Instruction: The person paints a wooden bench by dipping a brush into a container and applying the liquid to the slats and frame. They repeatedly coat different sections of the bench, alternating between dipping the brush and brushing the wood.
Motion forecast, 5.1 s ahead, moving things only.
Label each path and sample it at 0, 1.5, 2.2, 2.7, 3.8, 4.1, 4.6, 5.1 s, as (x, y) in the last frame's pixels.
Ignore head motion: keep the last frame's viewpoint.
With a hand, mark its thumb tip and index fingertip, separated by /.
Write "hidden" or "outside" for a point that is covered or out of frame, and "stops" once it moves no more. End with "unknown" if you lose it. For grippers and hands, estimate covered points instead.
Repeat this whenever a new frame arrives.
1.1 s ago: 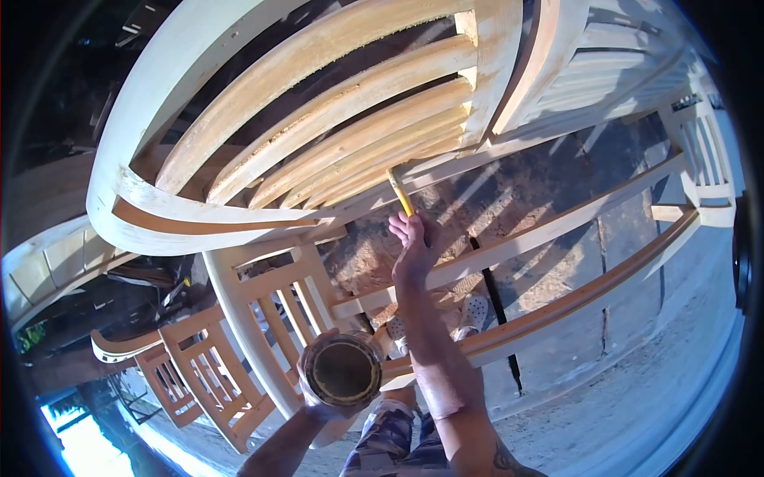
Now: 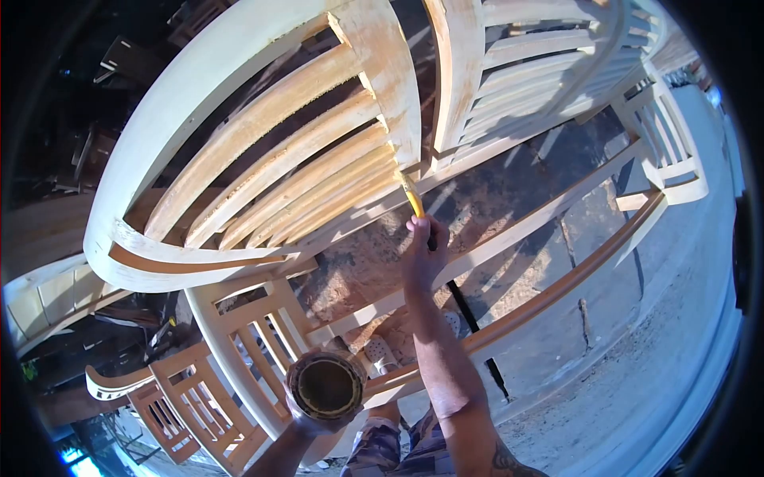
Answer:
yellow-handled paintbrush: (415, 203) (362, 233) (322, 251) (403, 220) (324, 257) (372, 226) (329, 243) (313, 261)
right hand: (421, 222)/(421, 220) (379, 235)/(380, 238) (336, 253)/(337, 254) (408, 233)/(407, 233) (339, 254)/(341, 255) (374, 241)/(376, 242) (341, 245)/(345, 247) (326, 262)/(330, 265)

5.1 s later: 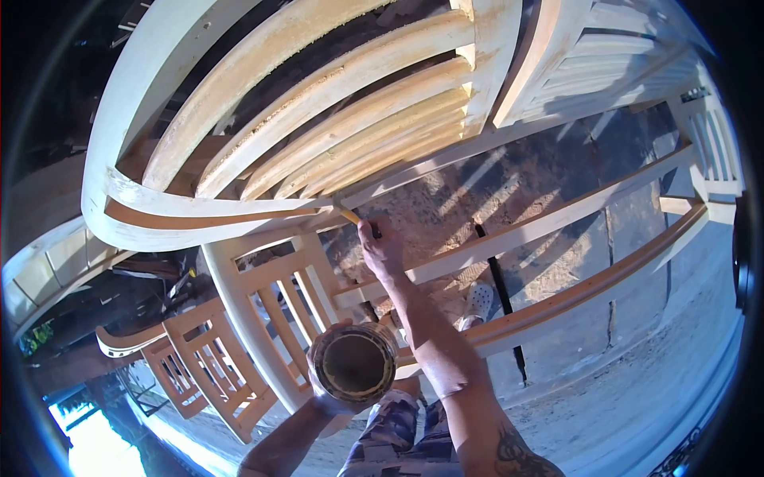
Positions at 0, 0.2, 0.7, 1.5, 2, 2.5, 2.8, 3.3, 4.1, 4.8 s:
yellow-handled paintbrush: (351, 217) (434, 181) (380, 214) (497, 174) (631, 367) hidden hidden hidden hidden hidden
open round can of varnish: (353, 366) (354, 368) (368, 368) (362, 388) outside hidden hidden hidden hidden hidden
left hand: (385, 388)/(349, 329) (388, 391)/(355, 330) (402, 389)/(363, 327) (395, 412)/(356, 350) outside/(333, 460) unknown
right hand: (366, 219)/(370, 223) (445, 194)/(444, 196) (396, 214)/(402, 217) (499, 189)/(496, 191) (666, 373)/(658, 363) unknown

